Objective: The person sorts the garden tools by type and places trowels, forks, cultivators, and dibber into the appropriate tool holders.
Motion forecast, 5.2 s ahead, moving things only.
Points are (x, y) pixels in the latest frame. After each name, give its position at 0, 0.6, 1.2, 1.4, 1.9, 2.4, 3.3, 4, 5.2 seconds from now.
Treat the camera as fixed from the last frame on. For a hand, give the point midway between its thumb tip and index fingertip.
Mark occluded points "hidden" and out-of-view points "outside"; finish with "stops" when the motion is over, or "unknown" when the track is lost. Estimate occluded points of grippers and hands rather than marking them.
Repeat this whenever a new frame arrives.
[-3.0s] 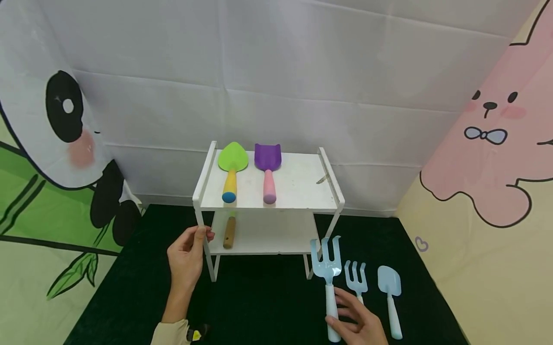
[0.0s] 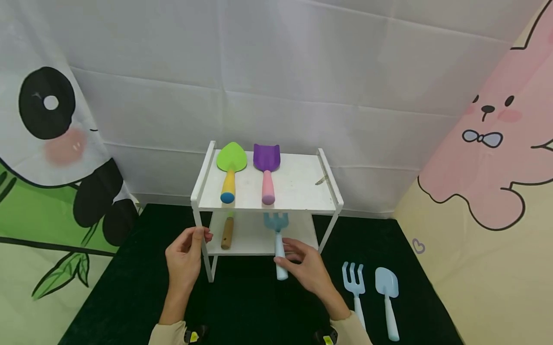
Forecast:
light blue garden fork: (279, 237) (273, 229) (268, 224) (266, 222) stops
right hand: (271, 248) (265, 240) (259, 234) (258, 232) (257, 230) (256, 228) (264, 232) (273, 236) (297, 254)

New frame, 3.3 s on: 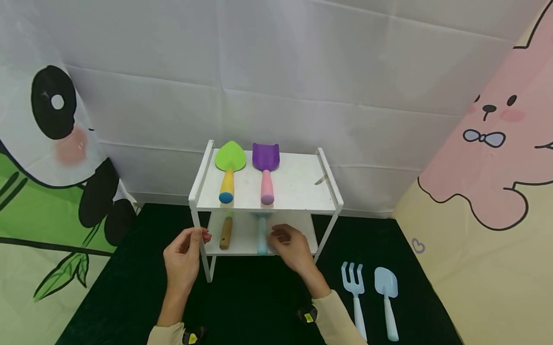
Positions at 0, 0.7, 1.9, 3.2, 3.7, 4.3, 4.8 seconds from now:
right hand: (263, 233) (272, 236) (296, 254) (328, 272) (338, 279) (348, 292) (353, 301)

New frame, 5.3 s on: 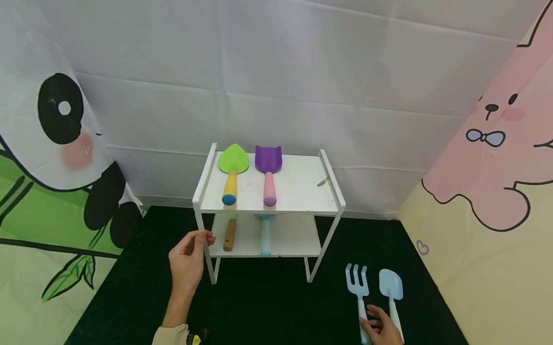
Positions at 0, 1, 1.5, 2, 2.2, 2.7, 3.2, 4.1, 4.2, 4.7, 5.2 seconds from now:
light blue garden fork: (361, 301) (360, 301) (358, 304) (360, 301) (361, 299) (363, 296) (364, 292) (350, 291) (348, 291) (334, 290) (320, 284)
right hand: (354, 309) (349, 311) (349, 313) (350, 312) (351, 310) (353, 306) (353, 303) (343, 302) (341, 303) (325, 301) (313, 298)

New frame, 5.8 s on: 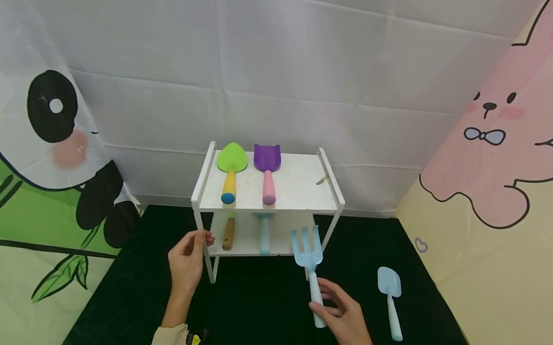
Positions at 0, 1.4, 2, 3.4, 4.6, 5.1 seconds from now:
light blue garden fork: (313, 274) (301, 247) (298, 238) (292, 227) (293, 222) (293, 221)
right hand: (305, 288) (292, 258) (288, 248) (283, 233) (286, 227) (286, 228)

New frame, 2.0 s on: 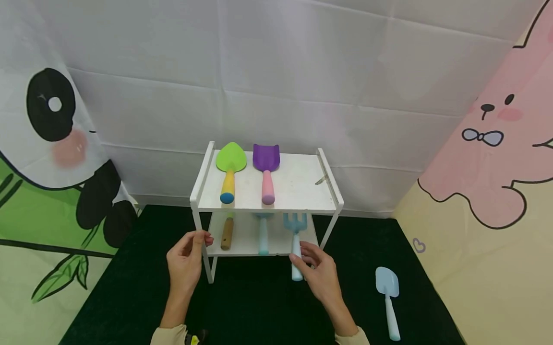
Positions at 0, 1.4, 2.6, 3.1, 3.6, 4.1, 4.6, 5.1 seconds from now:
light blue garden fork: (296, 238) (291, 227) (292, 222) stops
right hand: (287, 248) (282, 233) (285, 227) (284, 228) (284, 234) (285, 240) (291, 248) (301, 256)

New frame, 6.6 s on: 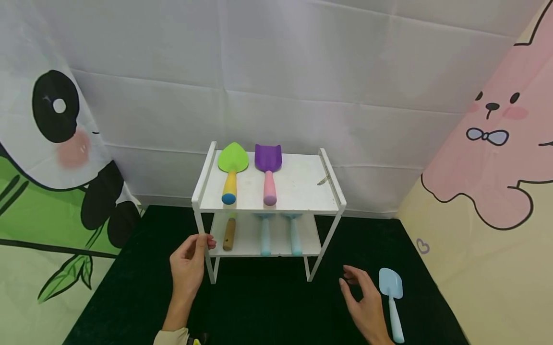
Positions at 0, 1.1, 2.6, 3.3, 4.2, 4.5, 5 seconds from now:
light blue trowel: (392, 303) (392, 303) (392, 303) (392, 302) (391, 291) (388, 285) (382, 279)
right hand: (333, 273) (363, 288) (385, 316) (379, 313) (379, 302) (377, 298) (375, 297)

